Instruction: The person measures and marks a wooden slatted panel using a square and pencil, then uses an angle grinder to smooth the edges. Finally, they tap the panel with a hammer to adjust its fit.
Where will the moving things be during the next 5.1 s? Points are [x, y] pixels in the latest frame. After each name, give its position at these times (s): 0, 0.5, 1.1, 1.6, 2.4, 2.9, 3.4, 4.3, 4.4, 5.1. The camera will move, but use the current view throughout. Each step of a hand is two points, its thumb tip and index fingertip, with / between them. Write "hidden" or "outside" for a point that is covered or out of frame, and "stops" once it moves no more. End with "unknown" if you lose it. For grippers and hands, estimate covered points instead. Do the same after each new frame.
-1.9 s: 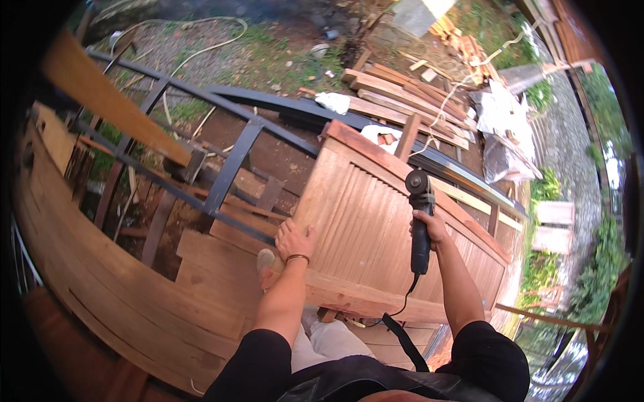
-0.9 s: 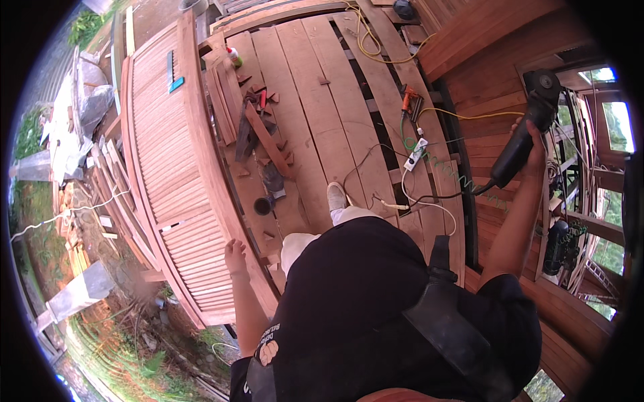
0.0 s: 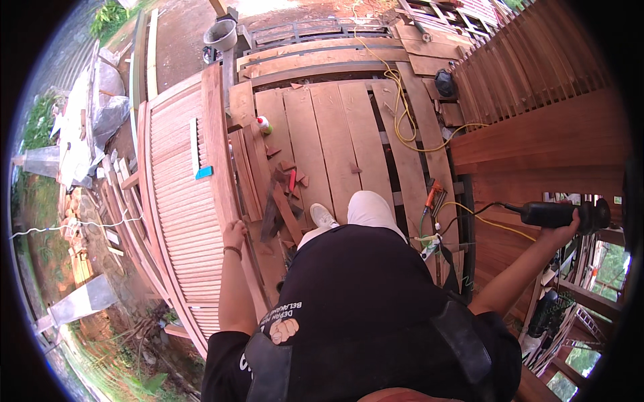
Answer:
black angle grinder: [563, 215] [513, 51] outside outside outside [199, 6] [200, 24] [273, 158] [278, 169] [311, 196]
left hand: [239, 223]/[240, 222] [258, 189]/[261, 193] [274, 177]/[278, 179] [246, 126]/[249, 129] [353, 97]/[358, 97] [358, 97]/[358, 97] [374, 104]/[376, 105] [419, 123]/[418, 123] [420, 127]/[420, 127] [425, 211]/[427, 211]
right hand: [574, 209]/[568, 201] [519, 39]/[511, 39] outside outside outside [198, 9]/[204, 10] [205, 28]/[209, 28] [274, 167]/[275, 163] [279, 175]/[280, 171] [313, 203]/[311, 198]

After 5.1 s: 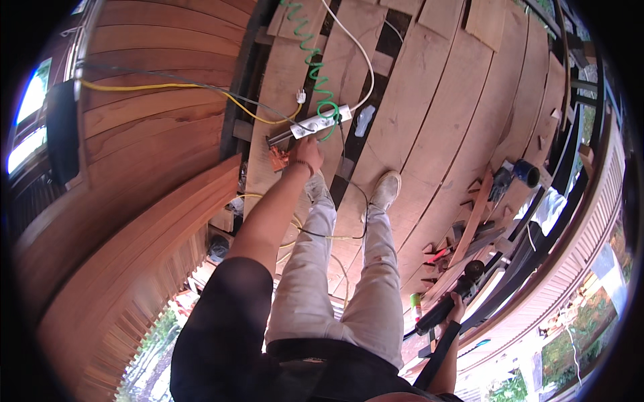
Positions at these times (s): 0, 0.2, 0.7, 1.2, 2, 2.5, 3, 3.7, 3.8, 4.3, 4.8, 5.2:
black angle grinder: [450, 299] [441, 307] [436, 299] [441, 297] [438, 296] [443, 292] [442, 290] [380, 343] [366, 348] [309, 344] [297, 379] [302, 401]
gray power cable with plug: [304, 128] [291, 122] [285, 136] [287, 131] [240, 121] [240, 121] [240, 121] hidden hidden hidden hidden hidden
left hand: [317, 151]/[313, 145] [313, 129]/[306, 125] [309, 124]/[301, 127] [309, 122]/[297, 125] [313, 142]/[305, 137] [306, 150]/[301, 145] [286, 152]/[279, 151] [329, 231]/[325, 229] [316, 214]/[311, 213] [347, 157]/[341, 161] [423, 312]/[420, 305] [409, 292]/[407, 286]
right hand: [454, 292]/[451, 292] [445, 301]/[441, 302] [439, 295]/[434, 297] [440, 295]/[441, 294] [437, 293]/[439, 292] [441, 290]/[445, 290] [439, 287]/[446, 286] [377, 339]/[382, 340] [362, 344]/[363, 346] [316, 345]/[314, 343] [300, 379]/[299, 376] outside/[304, 398]

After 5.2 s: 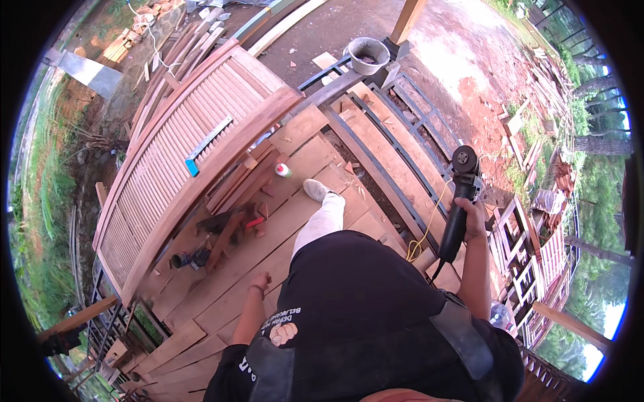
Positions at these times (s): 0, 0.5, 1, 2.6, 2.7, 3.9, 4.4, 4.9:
black angle grinder: [460, 201] [416, 99] [351, 71] [330, 46] [329, 45] [331, 75] stops
left hand: [266, 271]/[268, 273] [261, 185]/[264, 188] [374, 86]/[371, 95] [362, 52]/[358, 60] [362, 51]/[357, 59] [352, 167]/[335, 186] [348, 168]/[334, 186] unknown
right hand: [458, 198]/[455, 200] [414, 86]/[408, 95] [347, 59]/[346, 70] [332, 26]/[327, 45] [325, 30]/[322, 49] [327, 81]/[329, 78] stops

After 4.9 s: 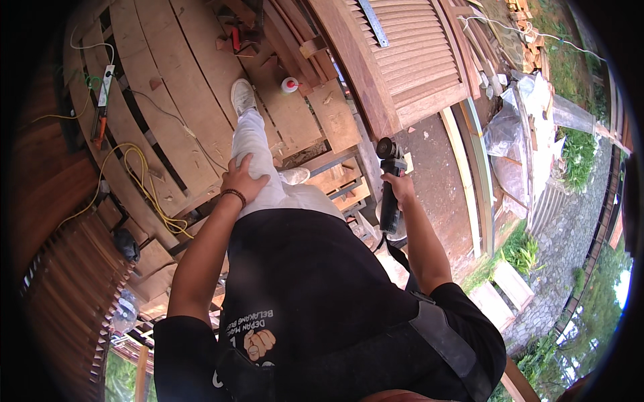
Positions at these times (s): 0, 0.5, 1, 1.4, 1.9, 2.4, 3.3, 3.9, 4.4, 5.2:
black angle grinder: [389, 185] [391, 184] [392, 178] [392, 176] [391, 177] [396, 169] [399, 160] [396, 163] [387, 185] [392, 188]
right hand: [383, 177]/[387, 179] [384, 176]/[387, 179] [384, 170]/[387, 175] [386, 169]/[389, 173] [387, 168]/[389, 172] [389, 162]/[392, 166] [393, 152]/[395, 159] [390, 156]/[394, 161] [379, 177]/[385, 184] [411, 178]/[392, 181]

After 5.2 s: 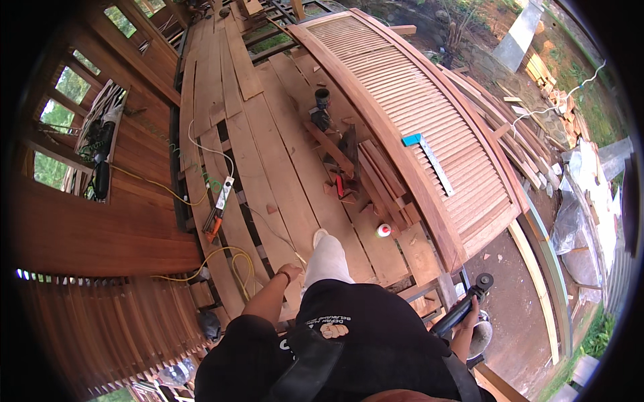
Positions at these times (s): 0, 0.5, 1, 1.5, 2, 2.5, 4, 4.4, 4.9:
black angle grinder: [463, 306] [440, 306] [441, 271] [476, 236] [501, 225] [506, 224] [504, 226] [508, 227] [510, 228]
left hand: [302, 269]/[297, 273] [253, 206]/[252, 212] [323, 130]/[322, 130] [379, 115]/[381, 111] [454, 104]/[454, 95] stops
right hand: [478, 295]/[463, 300] [454, 293]/[444, 299] [458, 262]/[451, 267] [490, 230]/[484, 237] [507, 218]/[503, 224] [511, 217]/[508, 224] [508, 218]/[505, 226] [512, 219]/[509, 227] [514, 219]/[512, 228]

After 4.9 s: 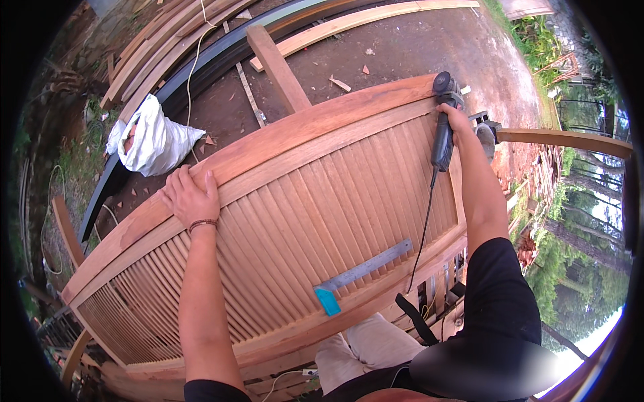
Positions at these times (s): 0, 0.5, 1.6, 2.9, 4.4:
black angle grinder: [445, 122] [446, 119] [446, 133] [381, 353] [368, 339]
left hand: [208, 173]/[184, 166] [208, 171]/[184, 166] [212, 169]/[186, 163] [363, 381]/[358, 374] [320, 371]/[319, 364]
right hand: [437, 108]/[441, 113] [438, 104]/[443, 109] [437, 118]/[441, 124] [379, 364]/[377, 353] [360, 341]/[362, 344]

